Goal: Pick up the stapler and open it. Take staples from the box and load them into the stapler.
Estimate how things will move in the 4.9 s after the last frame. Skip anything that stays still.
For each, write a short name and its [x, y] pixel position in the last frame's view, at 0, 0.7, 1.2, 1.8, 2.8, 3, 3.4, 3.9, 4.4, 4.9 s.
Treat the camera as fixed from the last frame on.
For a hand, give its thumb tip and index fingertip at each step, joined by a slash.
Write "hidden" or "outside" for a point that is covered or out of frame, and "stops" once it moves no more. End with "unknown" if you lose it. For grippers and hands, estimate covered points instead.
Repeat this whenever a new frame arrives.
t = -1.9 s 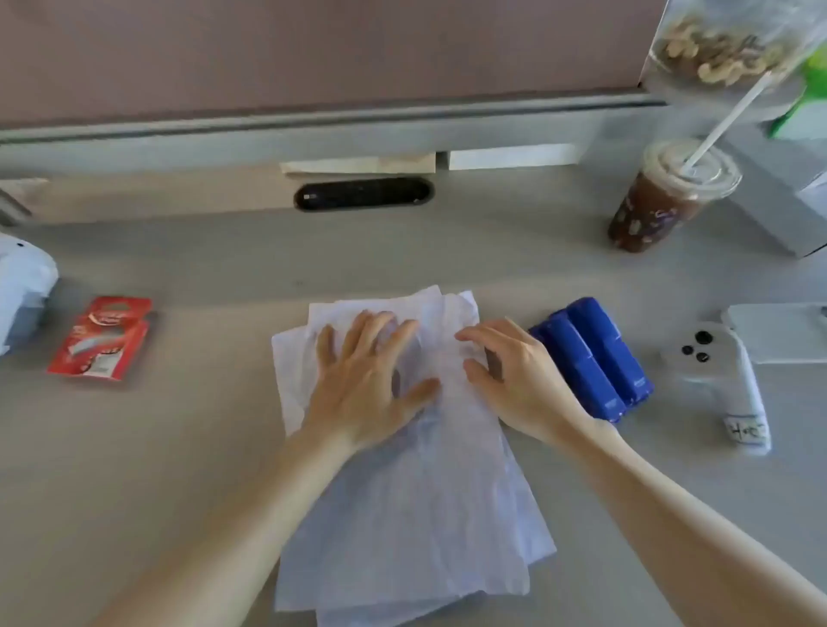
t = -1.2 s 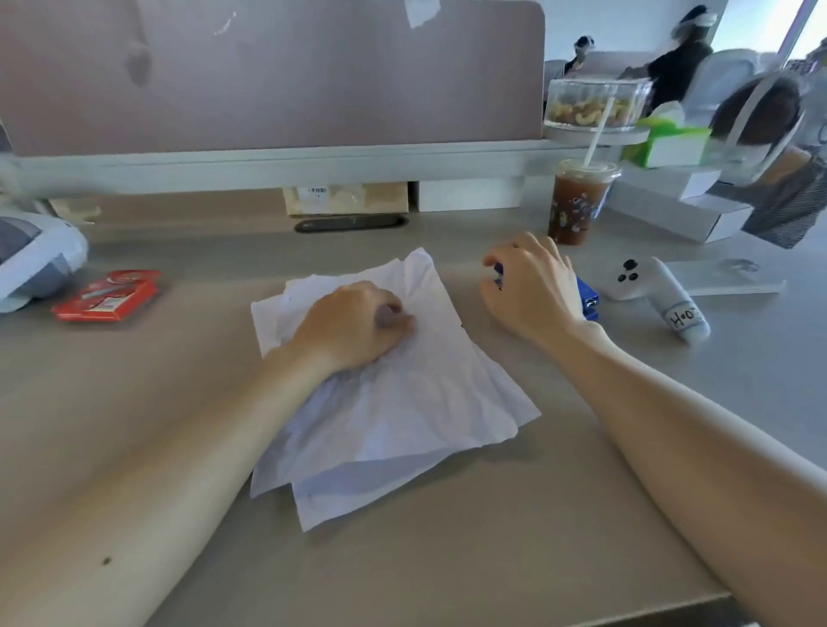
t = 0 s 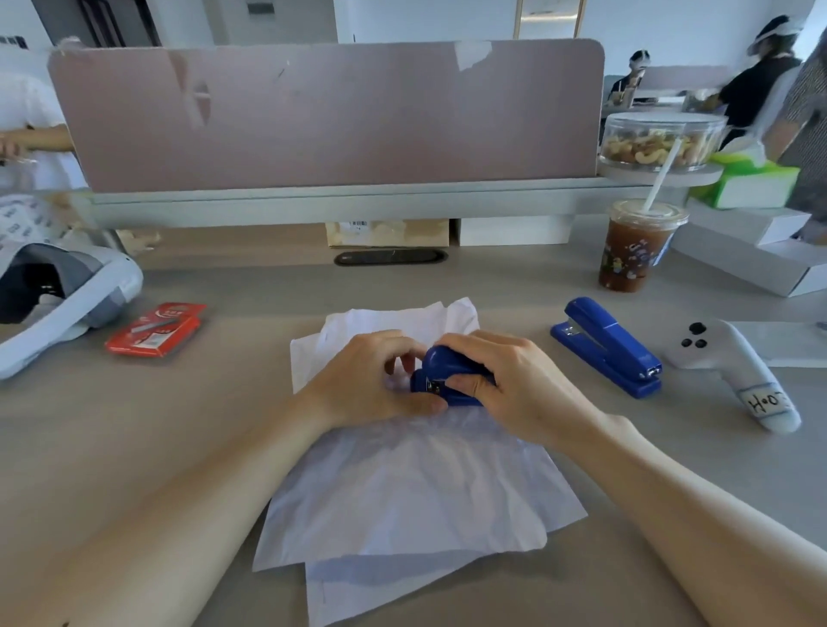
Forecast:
blue stapler: [459, 378] [451, 380] [453, 379] [465, 384] [478, 388] [483, 387] [474, 388] [472, 389] [445, 402] [445, 402]
left hand: [447, 401]/[439, 376] [438, 397]/[419, 382] [440, 396]/[421, 382] [444, 399]/[419, 387] [444, 404]/[421, 390] [441, 402]/[417, 389] [419, 405]/[395, 385] [414, 404]/[391, 385] [290, 347]/[268, 346] [187, 347]/[142, 312]
right hand: [448, 372]/[435, 356] [439, 363]/[430, 353] [437, 362]/[428, 352] [466, 326]/[458, 311] [523, 323]/[528, 302] [556, 338]/[555, 309] [558, 378]/[543, 350] [551, 397]/[535, 378] [376, 331]/[377, 343] [248, 353]/[244, 366]

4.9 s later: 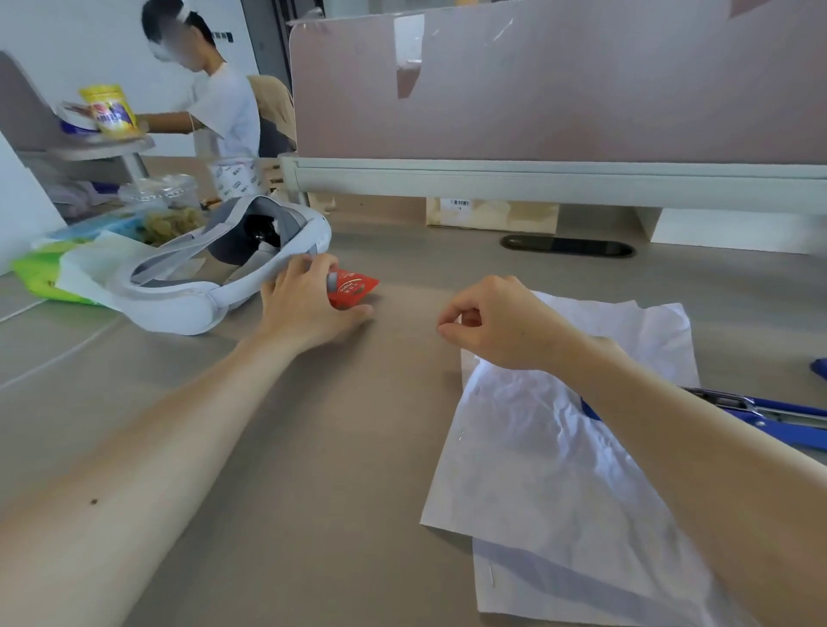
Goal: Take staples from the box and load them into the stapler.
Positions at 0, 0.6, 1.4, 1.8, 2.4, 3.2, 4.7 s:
red staple box: [346, 287] [365, 271] [657, 317] [701, 340] [704, 367] [704, 371] [716, 353]
left hand: [374, 308]/[339, 268] [358, 275]/[365, 276] [631, 283]/[658, 314] [691, 362]/[668, 315] [666, 372]/[662, 354] [655, 372]/[675, 321] [656, 360]/[647, 377]
right hand: [445, 324]/[439, 337] [457, 329]/[450, 341] [674, 319]/[675, 285] [730, 335]/[692, 329] [739, 345]/[718, 338] [738, 347]/[721, 343] [763, 338]/[728, 320]

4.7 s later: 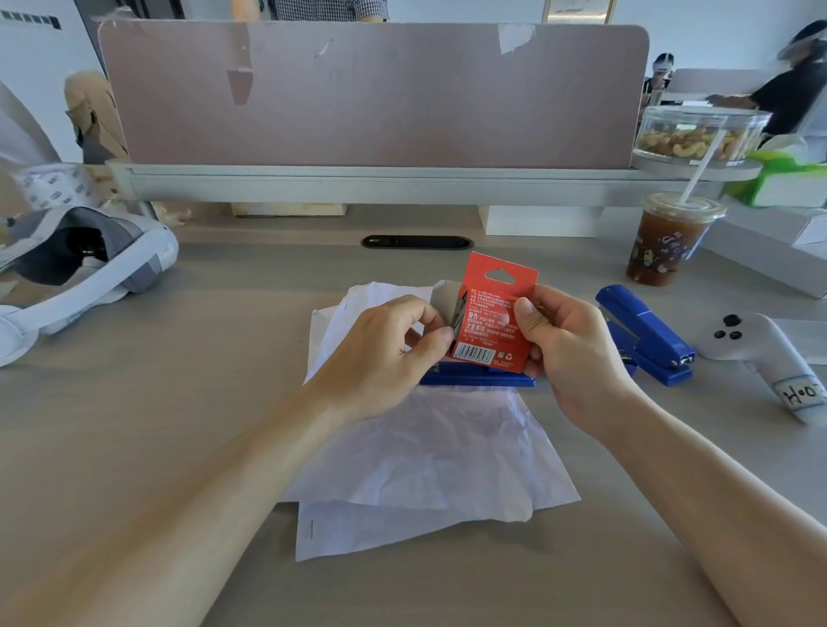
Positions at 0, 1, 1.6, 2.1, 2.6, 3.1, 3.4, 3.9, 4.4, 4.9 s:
red staple box: [492, 314] [487, 312] [390, 286] [346, 321] [335, 326] stops
strip of staples: hidden hidden hidden hidden hidden [283, 308] [274, 294] [354, 304] [451, 316] [471, 344]
strip of staples: hidden hidden hidden hidden hidden [310, 294] [301, 322] stops
left hand: [445, 325]/[443, 340] [447, 313]/[443, 328] [329, 287]/[333, 303] [298, 333]/[306, 343] [298, 307]/[301, 312] [278, 301]/[284, 302] [270, 298]/[271, 297] [299, 309]/[299, 297] [441, 324]/[453, 306] [441, 374]/[438, 336]
right hand: [518, 298]/[500, 288] [509, 300]/[492, 293] [400, 270]/[392, 280] [349, 302]/[352, 316] [302, 294]/[308, 296] [325, 288]/[327, 295] [313, 305]/[318, 315] [335, 281]/[331, 283] [454, 320]/[453, 319] [483, 341]/[479, 340]

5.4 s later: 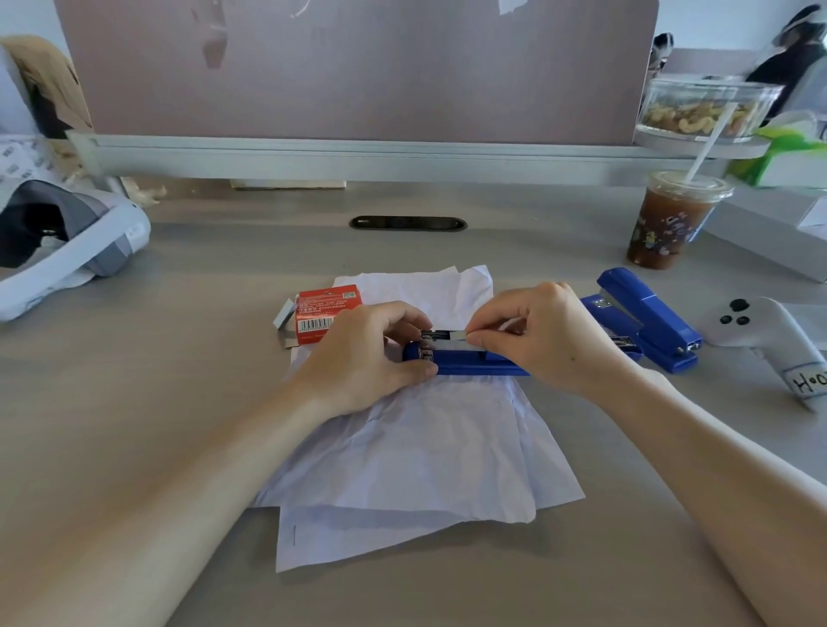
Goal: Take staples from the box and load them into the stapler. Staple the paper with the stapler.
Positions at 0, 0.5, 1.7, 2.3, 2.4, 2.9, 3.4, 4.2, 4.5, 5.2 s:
blue stapler: [468, 359] [465, 357] [481, 352] [457, 346] [456, 345] [450, 351] [544, 324] [531, 329] [535, 335] [545, 335]
left hand: [434, 366]/[430, 325] [431, 368]/[428, 329] [420, 369]/[416, 325] [430, 374]/[420, 312] [431, 374]/[421, 312] [427, 376]/[420, 312] [440, 388]/[425, 323] [451, 382]/[437, 330] [480, 381]/[470, 319] [509, 374]/[473, 369]
right hand: [472, 332]/[468, 333] [465, 355]/[437, 337] [574, 298]/[571, 272] [456, 325]/[434, 315] [454, 327]/[427, 302] [449, 336]/[417, 310] [552, 313]/[529, 282] [531, 317]/[511, 279] [535, 324]/[513, 291] [546, 325]/[527, 293]

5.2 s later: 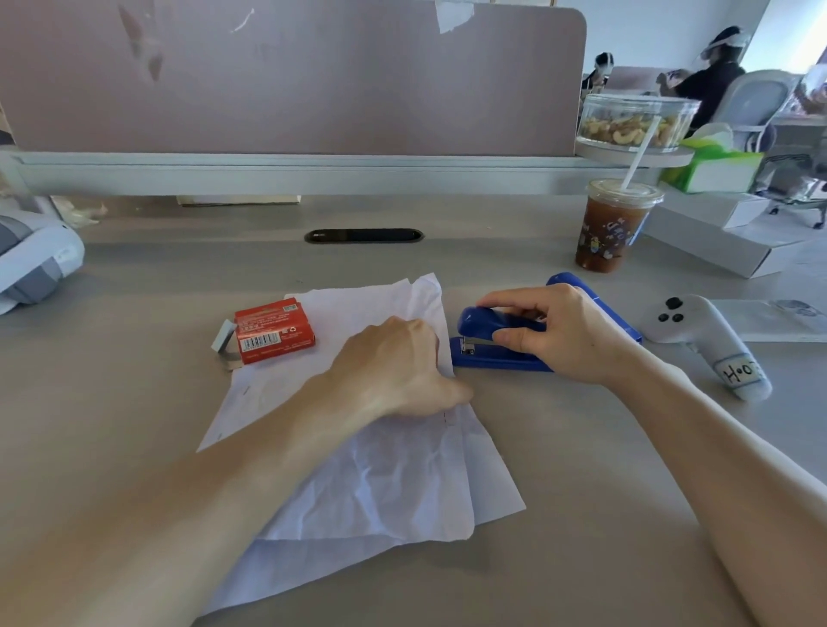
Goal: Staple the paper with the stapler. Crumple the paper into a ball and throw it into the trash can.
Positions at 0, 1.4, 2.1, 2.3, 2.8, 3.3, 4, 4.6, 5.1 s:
blue stapler: [501, 341] [499, 351] [486, 352] [487, 353] [477, 361] [475, 365] [479, 362] [544, 353] [593, 337]
wrinkled white paper: [355, 414] [369, 412] [367, 417] [367, 417] [368, 417] [367, 417] [365, 414] [366, 408] [374, 408]
left hand: [462, 383]/[426, 380] [461, 379]/[456, 339] [461, 379]/[441, 324] [459, 382]/[435, 328] [458, 382]/[427, 327] [457, 385]/[427, 333] [459, 387]/[428, 327] [408, 331]/[415, 315] [404, 331]/[407, 315]
right hand: [497, 332]/[477, 301] [490, 345]/[468, 318] [481, 335]/[458, 321] [463, 293]/[467, 314] [458, 313]/[455, 330] [452, 318]/[439, 337] [449, 318]/[452, 340] [487, 308]/[493, 331] [438, 355]/[444, 357]

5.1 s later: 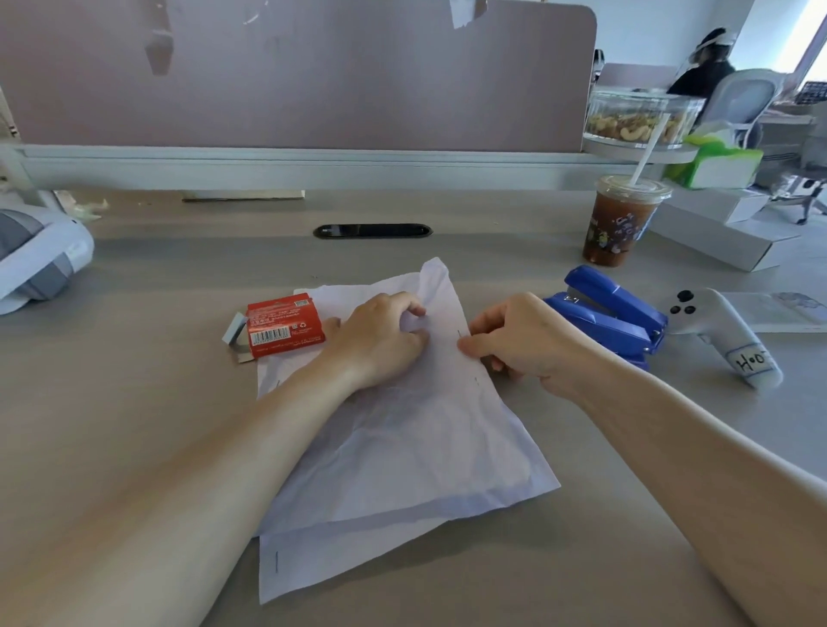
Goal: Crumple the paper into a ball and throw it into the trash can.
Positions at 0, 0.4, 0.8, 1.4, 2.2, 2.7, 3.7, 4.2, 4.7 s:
wrinkled white paper: [401, 401] [448, 392] [535, 437] [536, 437] [550, 443] [531, 436] [526, 317] [524, 359] [510, 361]
left hand: [426, 324]/[426, 309] [410, 324]/[384, 305] [487, 297]/[423, 202] [493, 323]/[482, 325] [491, 371]/[492, 379] [475, 274]/[473, 280] [462, 295]/[462, 297] [429, 297]/[458, 303] [457, 315]/[433, 249]
right hand: [460, 348]/[465, 350] [511, 322]/[507, 324] [560, 318]/[543, 325] [561, 314]/[556, 318] [559, 307]/[556, 304] [548, 331]/[559, 327] [605, 273]/[588, 282] [592, 302]/[591, 297] [608, 284]/[580, 287]

